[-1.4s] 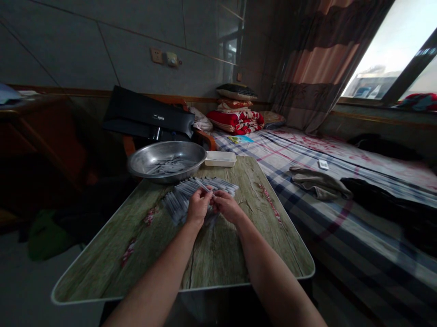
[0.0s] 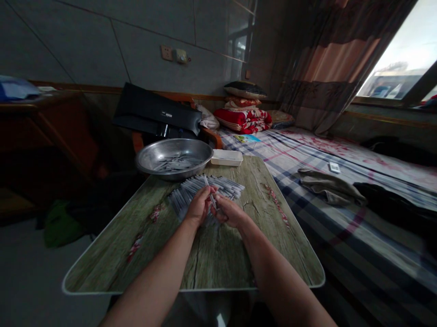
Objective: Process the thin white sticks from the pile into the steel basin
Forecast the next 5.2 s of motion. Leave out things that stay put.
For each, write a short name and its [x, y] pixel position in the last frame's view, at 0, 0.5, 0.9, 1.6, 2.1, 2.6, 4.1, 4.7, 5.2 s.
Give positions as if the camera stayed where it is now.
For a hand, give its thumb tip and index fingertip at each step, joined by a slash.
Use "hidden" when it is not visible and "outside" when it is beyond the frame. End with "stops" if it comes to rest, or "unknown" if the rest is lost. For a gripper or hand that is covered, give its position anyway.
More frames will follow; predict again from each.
thin white pen-like stick: [211, 195] [208, 202] [210, 193] [213, 192] [214, 192] [213, 192] [207, 202] [204, 195] [204, 188]
left hand: [210, 187]/[212, 193] [213, 199]/[214, 195] [214, 198]/[217, 192] [211, 189]/[213, 191] [212, 190]/[214, 191] [211, 189]/[212, 190] [203, 184]/[203, 193] [197, 182]/[199, 187] [210, 190]/[209, 189]
right hand: [214, 195]/[213, 203] [226, 186]/[226, 197] [225, 187]/[229, 199] [222, 190]/[225, 198] [221, 191]/[224, 197] [222, 192]/[224, 192] [227, 194]/[227, 193] [216, 204]/[220, 206] [216, 198]/[218, 200]

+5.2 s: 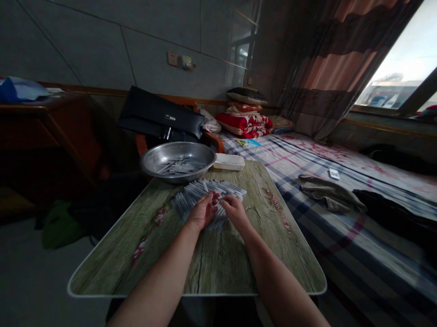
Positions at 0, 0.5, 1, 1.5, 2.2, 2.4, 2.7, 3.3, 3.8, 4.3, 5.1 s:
thin white pen-like stick: [208, 192] [215, 207] [212, 208] [213, 208] hidden hidden hidden hidden hidden hidden hidden
left hand: [213, 193]/[213, 193] [217, 199]/[219, 196] [216, 201]/[218, 195] [217, 199]/[219, 198] [184, 135]/[189, 139] [185, 157]/[180, 156] [212, 195]/[213, 192] [233, 220]/[228, 219] [225, 188]/[221, 191] [223, 190]/[224, 192] [222, 189]/[224, 198]
right hand: [219, 202]/[222, 204] [233, 203]/[234, 193] [219, 204]/[212, 198] [236, 193]/[236, 187] [234, 195]/[233, 190] [235, 195]/[233, 190] [240, 193]/[237, 190] [244, 191]/[240, 190] [232, 193]/[227, 196] [223, 203]/[216, 199] [219, 197]/[215, 202]

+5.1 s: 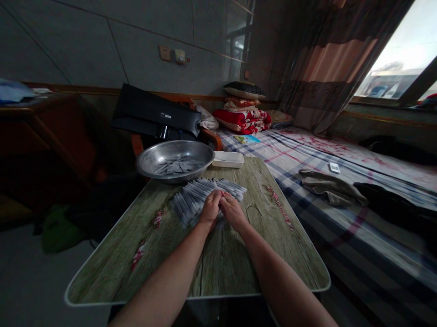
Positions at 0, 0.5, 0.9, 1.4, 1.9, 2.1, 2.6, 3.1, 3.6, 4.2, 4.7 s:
thin white pen-like stick: [218, 191] [217, 190] [218, 198] [217, 201] [221, 196] [221, 195] [220, 194] [220, 193] [220, 194] [214, 193] [203, 191]
left hand: [222, 189]/[223, 197] [220, 189]/[222, 196] [220, 190]/[220, 190] [223, 197]/[225, 196] [222, 191]/[224, 193] [220, 190]/[222, 192] [219, 189]/[220, 191] [219, 190]/[220, 191] [219, 189]/[220, 192] [215, 186]/[216, 190] [202, 183]/[205, 186]
right hand: [218, 197]/[215, 202] [219, 196]/[214, 202] [230, 196]/[227, 194] [234, 188]/[237, 200] [232, 190]/[232, 201] [230, 190]/[231, 197] [230, 193]/[231, 196] [233, 190]/[232, 197] [230, 191]/[232, 200] [231, 195]/[234, 197] [234, 192]/[238, 199]

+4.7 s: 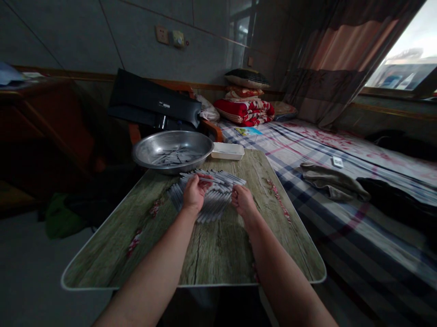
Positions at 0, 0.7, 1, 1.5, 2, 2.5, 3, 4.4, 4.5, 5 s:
thin white pen-like stick: [200, 182] [208, 184] [210, 196] [216, 203] [218, 199] [199, 172] hidden hidden hidden hidden
thin white pen-like stick: hidden hidden hidden hidden hidden hidden hidden [226, 185] [229, 180] [216, 184]
left hand: [199, 174]/[202, 177] [212, 178]/[212, 184] [219, 187]/[219, 185] [225, 193]/[226, 189] [225, 191]/[224, 188] [201, 165]/[198, 161] unknown
right hand: [232, 184]/[237, 191] [233, 180]/[231, 187] [249, 180]/[243, 182] [231, 182]/[222, 187] [247, 181]/[241, 181] [239, 183]/[235, 182] [242, 183]/[238, 181] [236, 181]/[230, 186] [228, 183]/[226, 190] [217, 190]/[218, 193]

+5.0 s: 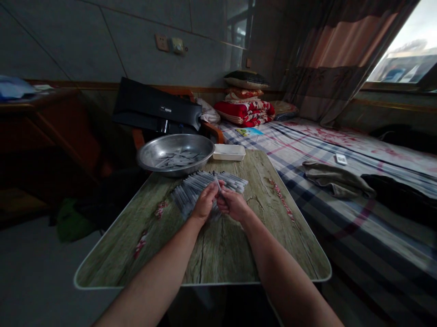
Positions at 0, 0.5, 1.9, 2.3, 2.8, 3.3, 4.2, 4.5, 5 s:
thin white pen-like stick: [218, 185] [216, 186] [217, 188] [218, 188] [218, 187] [218, 189] [217, 188] [217, 189] [210, 189]
left hand: [219, 185]/[223, 185] [218, 185]/[219, 192] [219, 193]/[220, 186] [216, 184]/[216, 186] [215, 183]/[215, 186] [215, 183]/[216, 186] [215, 184]/[216, 187] [215, 183]/[215, 186] [208, 180]/[209, 185]
right hand: [220, 190]/[221, 194] [213, 192]/[219, 201] [229, 181]/[233, 195] [225, 186]/[229, 191] [224, 188]/[228, 188] [226, 186]/[227, 191] [227, 184]/[228, 194] [229, 183]/[226, 191] [225, 191]/[225, 191]

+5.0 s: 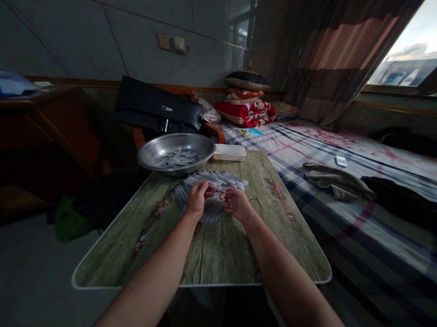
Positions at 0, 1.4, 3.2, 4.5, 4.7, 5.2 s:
thin white pen-like stick: [210, 189] [215, 202] hidden hidden hidden hidden
left hand: [209, 180]/[210, 185] [220, 192]/[224, 188] unknown
right hand: [226, 191]/[225, 191] [241, 184]/[239, 183] [245, 182]/[240, 182] [245, 182]/[241, 182] [246, 182]/[241, 182] [239, 181]/[234, 187]

